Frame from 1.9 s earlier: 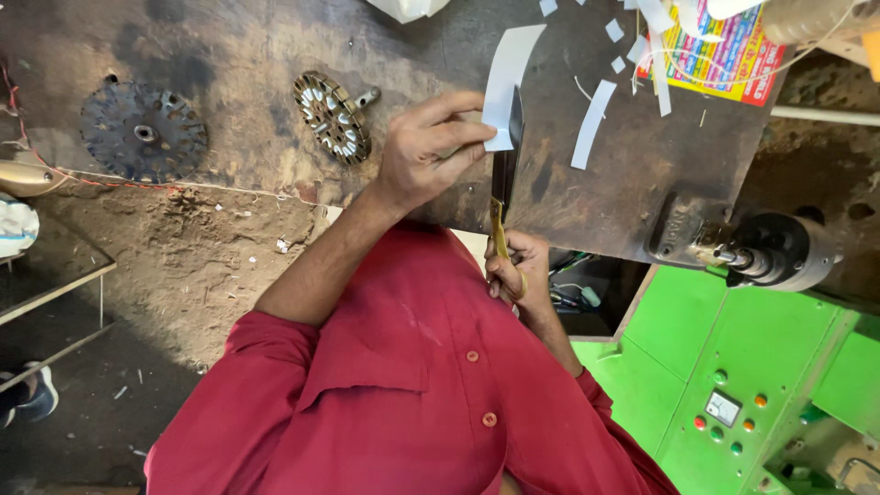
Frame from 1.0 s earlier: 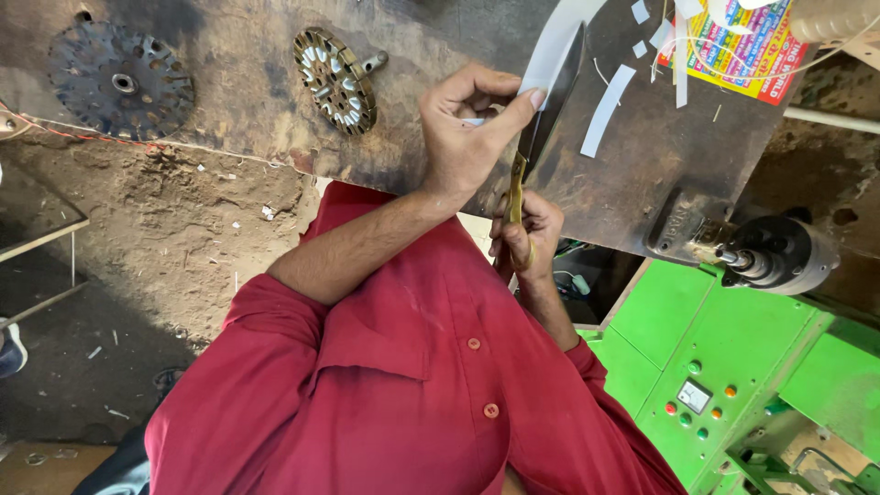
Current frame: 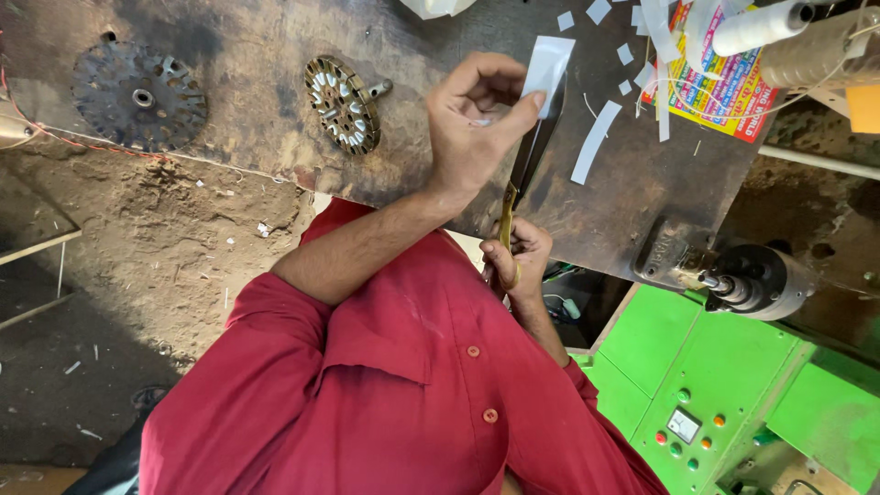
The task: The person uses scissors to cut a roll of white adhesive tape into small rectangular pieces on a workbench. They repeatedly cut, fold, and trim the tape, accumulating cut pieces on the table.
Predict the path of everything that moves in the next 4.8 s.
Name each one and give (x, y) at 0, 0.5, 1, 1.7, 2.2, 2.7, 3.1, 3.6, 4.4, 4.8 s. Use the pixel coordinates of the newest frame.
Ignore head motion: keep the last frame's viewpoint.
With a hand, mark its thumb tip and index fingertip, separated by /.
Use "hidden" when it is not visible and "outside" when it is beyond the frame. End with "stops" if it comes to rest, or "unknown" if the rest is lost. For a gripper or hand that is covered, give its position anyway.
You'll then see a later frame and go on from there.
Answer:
brass-handled scissors: (514, 188) (523, 177) (515, 183) (512, 186) (508, 203) (483, 236) (470, 220) (455, 219) (445, 241) (444, 240)
long white tape strip: (546, 76) (551, 92) (535, 99) (530, 103) (455, 165) (450, 170) (450, 170) (450, 170) (412, 180) (409, 174)
left hand: (537, 98)/(527, 82) (531, 111)/(530, 92) (529, 113)/(523, 82) (522, 114)/(518, 91) (447, 183)/(451, 168) (425, 185)/(443, 189) (388, 217)/(400, 202) (406, 207)/(408, 186) (391, 195)/(386, 181) (392, 196)/(388, 186)
right hand: (486, 240)/(492, 241) (502, 241)/(497, 231) (483, 234)/(493, 239) (482, 231)/(492, 240) (501, 239)/(509, 254) (483, 264)/(494, 281) (474, 251)/(484, 268) (458, 250)/(472, 266) (451, 271)/(465, 286) (450, 271)/(461, 283)

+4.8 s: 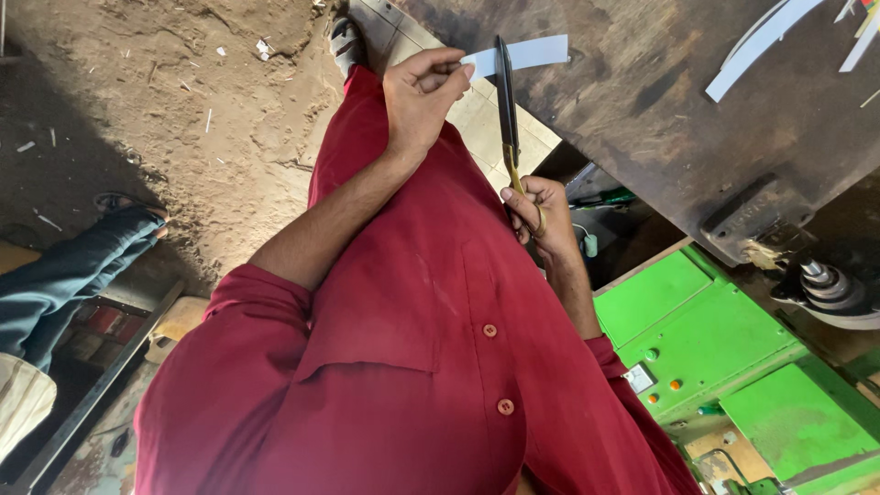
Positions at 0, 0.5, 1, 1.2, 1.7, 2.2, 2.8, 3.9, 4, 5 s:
brass-handled scissors: (510, 148) (510, 149) (509, 178) (495, 167) (488, 153) (511, 142) (609, 18) outside outside (578, 159)
long white tape strip: (516, 55) (515, 56) (517, 49) (523, 43) (525, 40) (564, 20) stops
small white tape piece: hidden hidden hidden hidden hidden (475, 47) (528, 104) (536, 108) (536, 110) (572, 66)
left hand: (466, 70)/(463, 52) (464, 70)/(460, 51) (462, 65)/(460, 47) (463, 61)/(460, 42) (463, 56)/(458, 39) (475, 53)/(471, 38) (523, 106)/(535, 88) (533, 119)/(544, 97) (533, 121)/(544, 99) (556, 79)/(567, 48)
right hand: (505, 189)/(513, 207) (505, 191)/(512, 209) (528, 223)/(514, 232) (509, 215)/(503, 227) (484, 199)/(491, 211) (496, 194)/(506, 201) (537, 120)/(555, 97) (549, 114)/(565, 84) (548, 115)/(565, 87) (576, 251)/(538, 211)

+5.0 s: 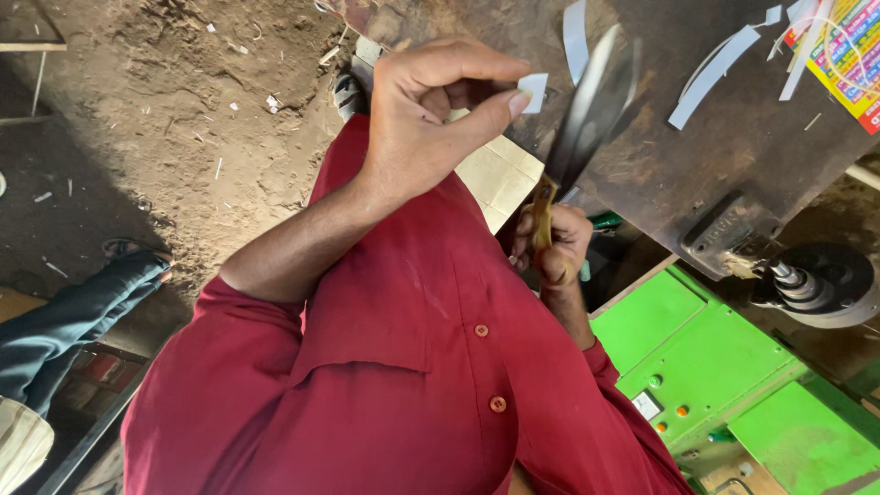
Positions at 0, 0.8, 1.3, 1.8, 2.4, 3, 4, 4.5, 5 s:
brass-handled scissors: (553, 179) (526, 180) (522, 174) (608, 160) (681, 156) (681, 156) (674, 154) (558, 226) (510, 183)
long white tape strip: (575, 39) (575, 39) (575, 39) (575, 39) (677, 137) (531, 122) (544, 121) (564, 105) (565, 103)
small white tape piece: (532, 92) (543, 74) (538, 71) (532, 85) (560, 72) (563, 60) hidden hidden hidden
left hand: (518, 101)/(522, 74) (528, 85)/(534, 55) (521, 78)/(525, 46) (533, 83)/(541, 67) (556, 66)/(552, 56) (482, 128)/(483, 115) (494, 123)/(494, 110) (511, 105)/(510, 88) (513, 103)/(514, 86)
right hand: (555, 259)/(521, 229) (534, 260)/(505, 228) (502, 243)/(503, 230) (579, 200)/(579, 210) (591, 163)/(639, 138) (484, 180)/(510, 133) (638, 202)/(667, 174) (575, 273)/(540, 267) (503, 221)/(497, 233)

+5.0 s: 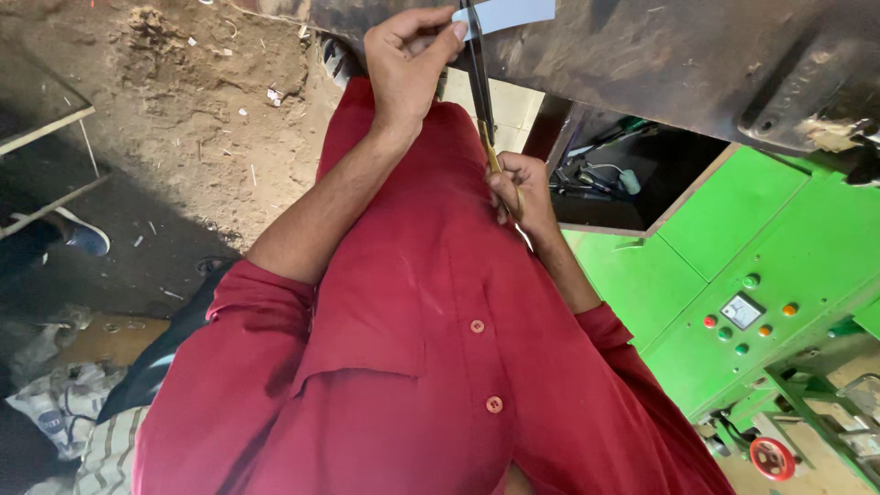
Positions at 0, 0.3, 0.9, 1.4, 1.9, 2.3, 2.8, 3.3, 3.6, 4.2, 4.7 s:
brass-handled scissors: (485, 127) (486, 128) (498, 129) (483, 141) (485, 143) (478, 153) (475, 152) (619, 82) (668, 54) (702, 52) (702, 52)
long white tape strip: (506, 14) (500, 15) (480, 16) (430, 48) (432, 44) (443, 41) (452, 42) (504, 9) stops
left hand: (459, 29)/(454, 7) (460, 31)/(457, 13) (428, 93)/(446, 80) (415, 69)/(407, 47) (419, 69)/(411, 52) (422, 62)/(416, 46) (430, 60)/(426, 48) outside outside outside outside
right hand: (489, 174)/(490, 186) (478, 178)/(491, 189) (502, 171)/(510, 195) (486, 184)/(498, 200) (494, 188)/(503, 204) (497, 200)/(498, 210) (473, 197)/(485, 205) (585, 106)/(593, 130) (628, 73)/(631, 104) outside outside

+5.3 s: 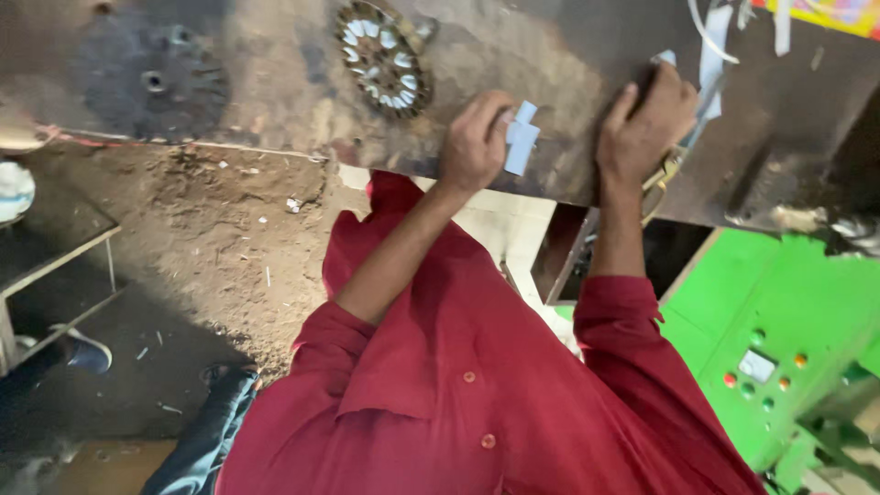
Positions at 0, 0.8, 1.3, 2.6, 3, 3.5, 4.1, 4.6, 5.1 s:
brass-handled scissors: (678, 154) (678, 154) (678, 154) (678, 154) (678, 154) (686, 183) (685, 193) (546, 254) (546, 249)
long white tape strip: (520, 148) (516, 153) hidden (513, 174) (511, 185) (529, 182) (544, 170) (565, 170) (570, 176)
small white tape piece: (665, 59) (514, 131) (525, 112) (641, 148) (641, 148) (641, 148) (641, 148) hidden hidden
small white tape piece: (525, 113) (525, 113) (537, 106) (651, 110) (651, 110) (651, 110) hidden hidden hidden
left hand: (508, 113)/(509, 105) (498, 110)/(501, 104) (499, 111)/(501, 108) (490, 184)/(483, 167) (490, 192)/(484, 180) (505, 187)/(499, 174) (517, 173)/(514, 160) (538, 172)/(538, 160) (543, 176)/(544, 168)
right hand: (629, 91)/(662, 64) (524, 159)/(527, 138) (505, 154)/(511, 123) (506, 220)/(513, 175) (619, 209)/(637, 183) (659, 204)/(674, 214) (677, 225)/(662, 239) (565, 299)/(543, 296) (558, 293)/(538, 291)

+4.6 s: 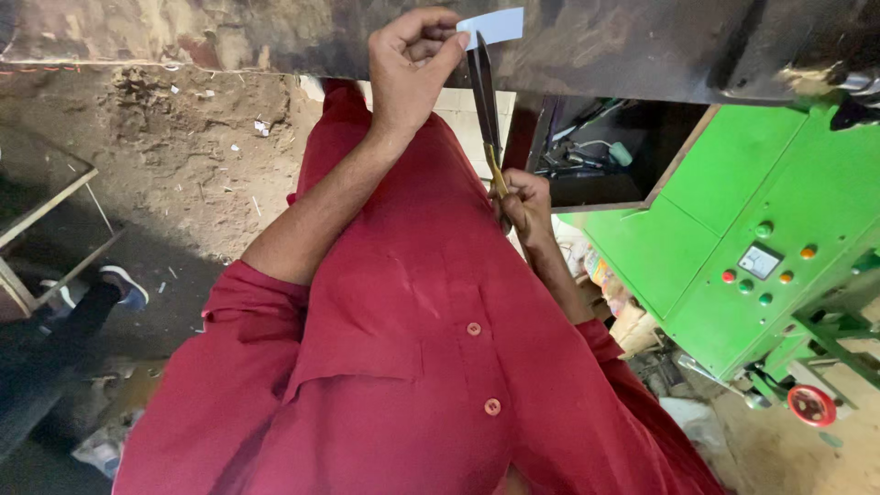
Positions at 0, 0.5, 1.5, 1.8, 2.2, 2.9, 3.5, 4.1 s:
brass-handled scissors: (491, 148) (487, 140) (534, 110) (538, 114) (637, 99) (692, 13) stops
long white tape strip: (491, 28) (499, 37) (530, 1) (530, 1) (572, 10) (517, 40) stops
small white tape piece: hidden hidden hidden (699, 30) (699, 30) (699, 51) outside hidden
left hand: (461, 35)/(459, 19) (468, 41)/(468, 29) outside (501, 60)/(527, 45) (499, 89)/(531, 71) (455, 115)/(467, 108) stops
right hand: (511, 199)/(494, 199) (499, 191)/(486, 193) (527, 158)/(524, 181) (540, 152)/(534, 179) (608, 108)/(612, 137) (672, 94)/(692, 62) outside (599, 2)/outside

